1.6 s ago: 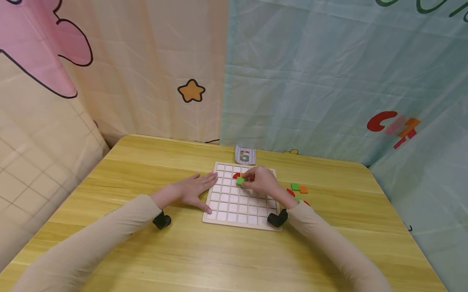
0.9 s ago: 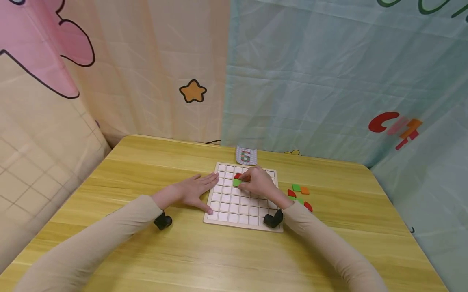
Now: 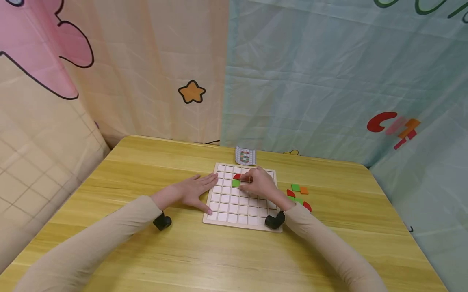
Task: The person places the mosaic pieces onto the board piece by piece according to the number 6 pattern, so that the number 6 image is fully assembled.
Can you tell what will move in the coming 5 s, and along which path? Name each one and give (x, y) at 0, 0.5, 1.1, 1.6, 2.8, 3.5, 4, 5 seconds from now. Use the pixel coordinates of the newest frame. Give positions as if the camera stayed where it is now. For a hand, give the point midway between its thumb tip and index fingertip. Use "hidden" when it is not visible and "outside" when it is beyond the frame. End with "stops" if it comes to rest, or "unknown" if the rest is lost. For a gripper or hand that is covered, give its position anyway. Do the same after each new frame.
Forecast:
orange square tile: (304, 190) (304, 190) hidden hidden (304, 190) (304, 190) (304, 189) (288, 186)
right hand: (237, 186) (248, 185) (269, 184) (287, 186) (304, 191) (304, 192) (304, 191) (288, 189)

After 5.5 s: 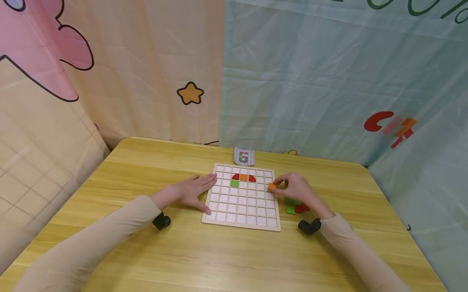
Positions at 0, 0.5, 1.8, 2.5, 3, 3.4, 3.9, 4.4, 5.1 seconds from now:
orange square tile: (272, 187) (261, 187) (238, 189) (233, 190) stops
right hand: (271, 189) (261, 189) (237, 192) (233, 193) (233, 193) (236, 191) (249, 189) (265, 188) (288, 189)

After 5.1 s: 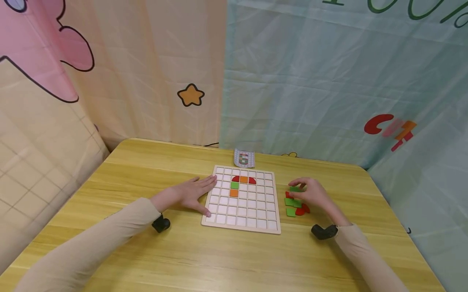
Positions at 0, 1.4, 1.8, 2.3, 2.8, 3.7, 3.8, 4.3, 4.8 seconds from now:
green square tile: (293, 189) (294, 189) (294, 190) (293, 189) (291, 187) (269, 186) (267, 187) (253, 189) (245, 193)
right hand: (289, 191) (294, 191) (294, 192) (294, 192) (291, 189) (268, 189) (265, 190) (252, 192) (244, 194)

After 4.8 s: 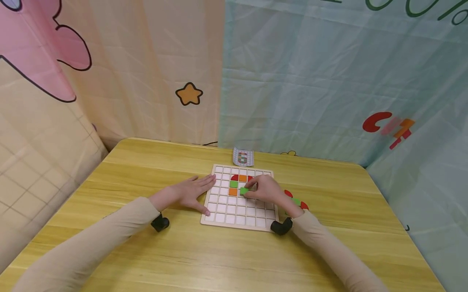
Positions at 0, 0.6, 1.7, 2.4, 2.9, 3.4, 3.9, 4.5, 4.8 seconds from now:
right hand: (243, 193) (240, 194) (255, 191) (279, 191) (294, 196) (303, 202) (304, 206) stops

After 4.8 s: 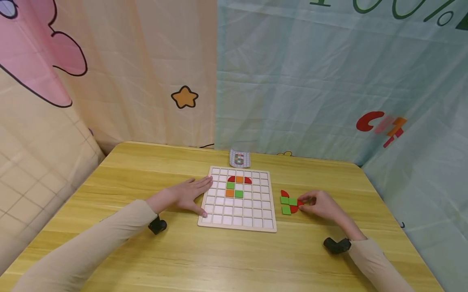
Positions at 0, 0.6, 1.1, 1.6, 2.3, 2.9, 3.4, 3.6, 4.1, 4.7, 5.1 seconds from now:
red quarter-circle tile: (301, 203) (299, 199) (289, 195) (273, 194) (256, 192) (249, 193) stops
right hand: (298, 205) (297, 201) (287, 197) (270, 197) (252, 195) (245, 196) (244, 197) (244, 197) (244, 197) (255, 193) (267, 192)

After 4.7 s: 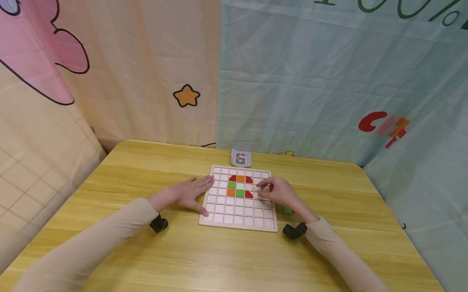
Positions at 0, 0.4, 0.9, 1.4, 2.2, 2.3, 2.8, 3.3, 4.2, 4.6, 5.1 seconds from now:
green square tile: (294, 201) (294, 201) (294, 201) (294, 201) (293, 199) (293, 200) (293, 199) (292, 197) (275, 197) (266, 197) (258, 198)
right hand: (256, 193) (268, 192) (284, 195) (293, 200) (293, 200) (293, 200) (294, 200) (293, 200) (275, 200) (266, 200) (258, 200)

